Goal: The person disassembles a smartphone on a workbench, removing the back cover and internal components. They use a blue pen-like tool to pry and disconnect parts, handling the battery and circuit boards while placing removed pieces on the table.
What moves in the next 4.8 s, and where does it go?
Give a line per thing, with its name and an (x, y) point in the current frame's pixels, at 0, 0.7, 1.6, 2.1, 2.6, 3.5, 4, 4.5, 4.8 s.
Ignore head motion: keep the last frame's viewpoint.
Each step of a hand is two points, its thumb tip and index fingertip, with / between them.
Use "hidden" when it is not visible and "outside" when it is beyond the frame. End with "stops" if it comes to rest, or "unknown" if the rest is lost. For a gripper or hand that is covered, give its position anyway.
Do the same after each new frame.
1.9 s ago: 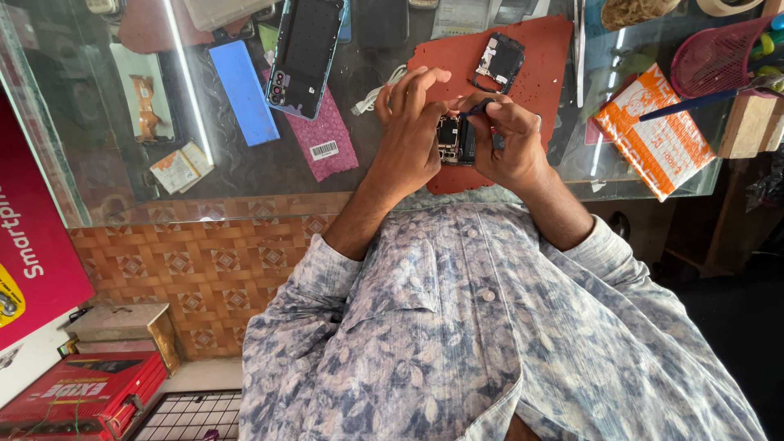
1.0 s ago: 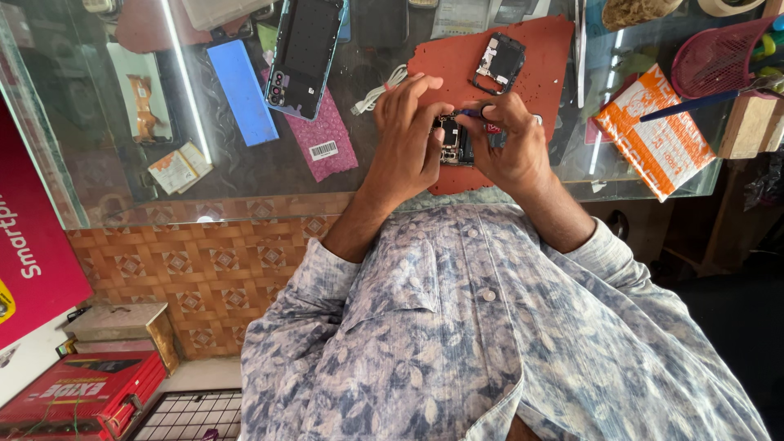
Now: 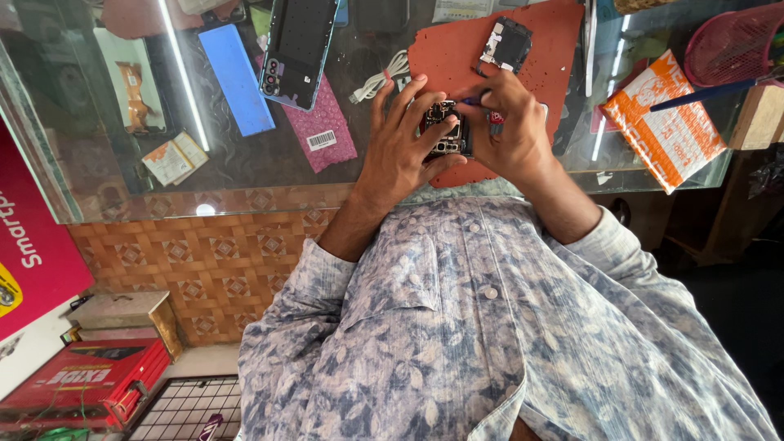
opened smartphone body: (470, 130) (475, 130) (491, 127) (495, 120) (496, 126) stops
black motherboard cover plate: (505, 45) (505, 45) (505, 45) (517, 42) (516, 45) (465, 121) stops
blue precision screwdriver: (475, 99) (481, 98) (624, 52) hidden hidden (608, 73) stops
left hand: (468, 164)/(457, 119) (467, 162)/(459, 120) (461, 154)/(459, 121) (456, 156)/(444, 80) (456, 161)/(444, 72) (459, 162)/(445, 78) (453, 148)/(451, 116) (440, 147)/(450, 119) (441, 145)/(449, 118)
right hand: (464, 108)/(493, 95) (461, 113)/(496, 96) (600, 74)/(650, 32) (521, 90)/(538, 48) (514, 79)/(529, 36) (461, 155)/(463, 107) (458, 153)/(462, 99) stops

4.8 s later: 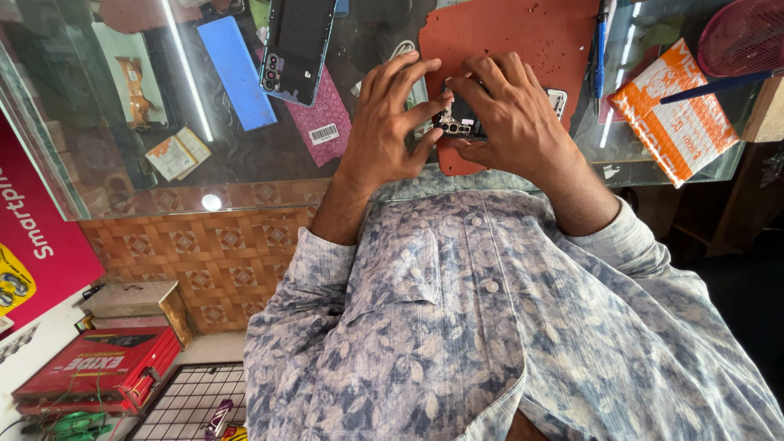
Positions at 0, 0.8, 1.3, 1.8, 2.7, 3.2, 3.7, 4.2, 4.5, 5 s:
opened smartphone body: (490, 113) (477, 115) (493, 154) (503, 170) (486, 162) (479, 156) (482, 151) (481, 153) stops
black motherboard cover plate: (462, 111) (465, 83) (491, 121) (503, 148) (487, 137) (472, 126) (552, 60) (556, 138) (527, 144) (555, 110)
left hand: (438, 133)/(446, 105) (431, 89)/(458, 98) (453, 123)/(477, 126) (480, 150)/(499, 140) (454, 138)/(475, 119) (449, 131)/(470, 88) (445, 118)/(469, 84) (468, 122)/(475, 90) (480, 125)/(484, 88) (468, 110)/(478, 90)
right hand: (455, 143)/(455, 83) (484, 91)/(494, 51) (511, 105)/(514, 92) (509, 139)/(515, 133) (480, 150)/(520, 98) (473, 154)/(492, 129) (590, 60)/(570, 64) (523, 114)/(536, 107) (495, 103)/(510, 106) (498, 101)/(518, 93)

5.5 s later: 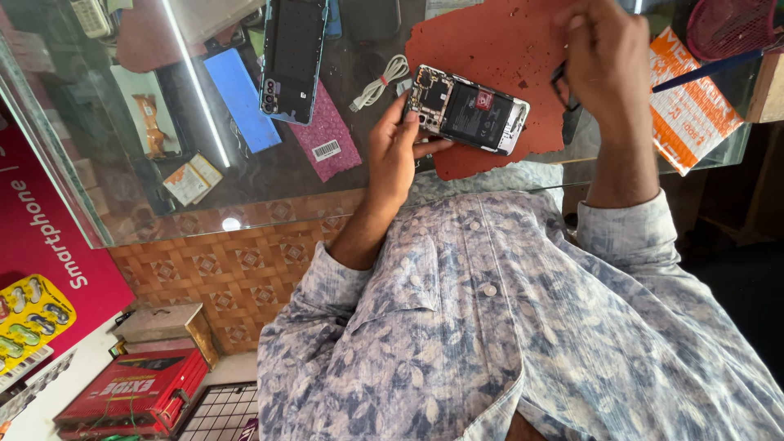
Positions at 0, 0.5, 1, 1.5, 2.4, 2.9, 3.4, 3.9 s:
opened smartphone body: (469, 111) (488, 127) (486, 130) (494, 126) (492, 128) (493, 132) (489, 130) (485, 130)
black motherboard cover plate: (564, 86) (494, 110) (486, 116) (459, 124) (453, 124) (451, 129) (455, 124) (448, 124)
left hand: (412, 107)/(423, 82) (463, 160)/(431, 113) (440, 157)/(434, 120) (435, 158)/(437, 119) (440, 134)/(433, 127) (440, 135)/(436, 128) (441, 135)/(435, 107) (438, 143)/(444, 119)
right hand: (583, 27)/(573, 31) (518, 110)/(501, 106) (481, 143)/(484, 106) (461, 158)/(459, 128) (456, 149)/(447, 121) (458, 160)/(444, 108) (474, 108)/(478, 88) (469, 101)/(474, 91)

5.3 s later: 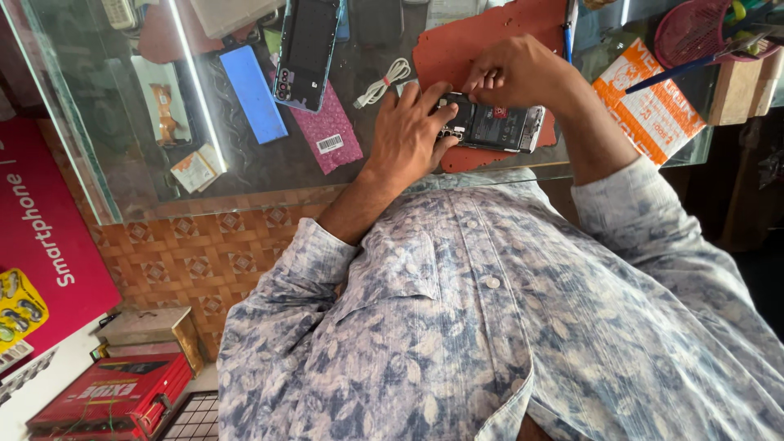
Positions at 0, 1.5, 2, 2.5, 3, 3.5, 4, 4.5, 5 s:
opened smartphone body: (490, 124) (487, 112) (488, 115) (488, 117) (489, 112) (499, 93) (497, 87) stops
black motherboard cover plate: (457, 114) (457, 100) (457, 102) (459, 103) (460, 96) (469, 83) (461, 71) stops
blue precision screwdriver: (568, 44) (568, 44) (568, 44) (568, 44) (568, 44) (568, 44) (610, 6) (583, 20) (591, 23)
teal-edged phone back cover: (307, 48) (307, 48) (307, 48) (307, 48) (307, 48) (307, 48) (307, 48) (305, 29) (306, 27)
left hand: (454, 144)/(453, 108) (435, 133)/(446, 96) (438, 132)/(449, 92) (447, 135)/(456, 90) (454, 150)/(455, 89) (465, 131)/(453, 81) (428, 94)/(420, 67) (338, 67)/(333, 62) (343, 61)/(336, 63)
right hand: (475, 97)/(473, 87) (468, 115)/(473, 80) (468, 116)/(470, 82) (470, 117)/(471, 84) (498, 84)/(477, 76) (580, 45)/(593, 39) (609, 35)/(614, 29) (580, 53)/(632, 19) (583, 52)/(642, 32)

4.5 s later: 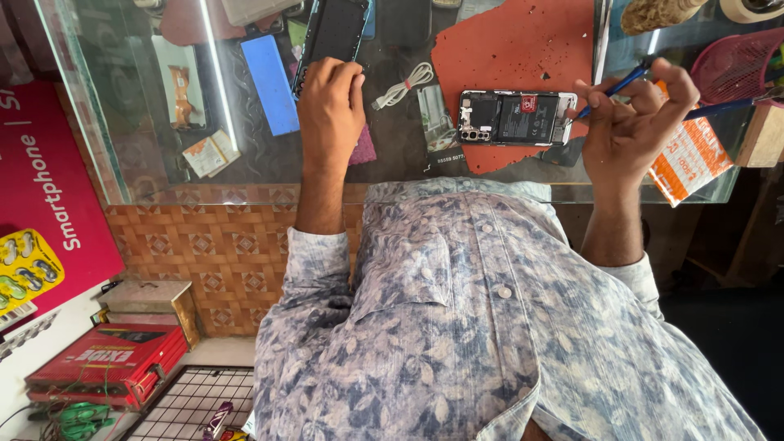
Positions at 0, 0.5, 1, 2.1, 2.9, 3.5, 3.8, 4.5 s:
blue precision screwdriver: (616, 87) (618, 96) (590, 139) (551, 152) (561, 167) (523, 139) (516, 133) (517, 135)
left hand: (362, 75)/(357, 70) (366, 68)/(360, 70) (457, 140)/(442, 117) (495, 153)/(479, 141) (490, 161)/(467, 148) (487, 142)/(483, 105) (470, 144)/(484, 105) (387, 87)/(388, 67)
right hand: (604, 90)/(659, 67) (606, 91)/(667, 81) (565, 152)/(685, 160) (532, 155)/(591, 151) (531, 168)/(604, 172) (517, 142)/(541, 134) (512, 140)/(536, 127) (490, 138)/(530, 133)

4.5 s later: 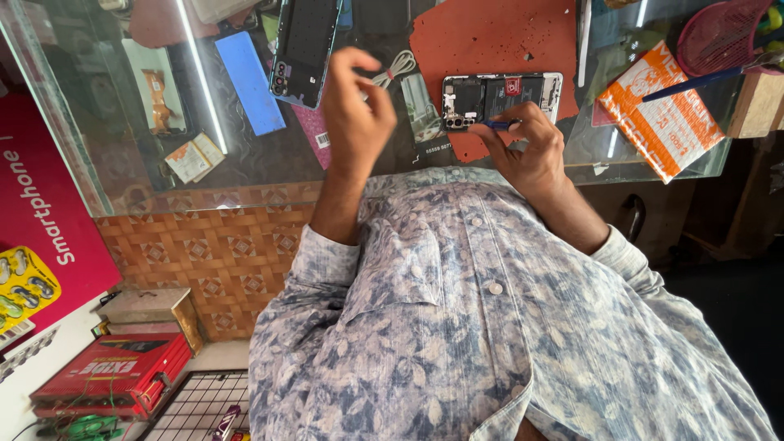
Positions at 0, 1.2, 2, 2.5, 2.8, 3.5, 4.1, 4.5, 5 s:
blue precision screwdriver: (500, 124) (487, 120) (489, 123) (489, 121) (489, 120) (580, 91) (588, 91) (548, 113) (524, 133)
teal-edged phone back cover: (306, 43) (374, 92) (364, 72) (375, 94) stops
left hand: (365, 82)/(365, 61) (383, 112)/(358, 99) (412, 82)/(408, 85) (403, 73)/(397, 75) (401, 71)/(396, 71) (404, 64)/(396, 61) (411, 63)/(405, 59) (452, 108)/(438, 92) (469, 124)/(444, 100)
right hand: (474, 127)/(513, 120) (494, 124)/(501, 121) (490, 126)/(513, 116) (491, 123)/(508, 117) (490, 124)/(508, 115) (563, 91)/(621, 81) (565, 93)/(626, 86) (525, 120)/(591, 107) (502, 135)/(558, 140)

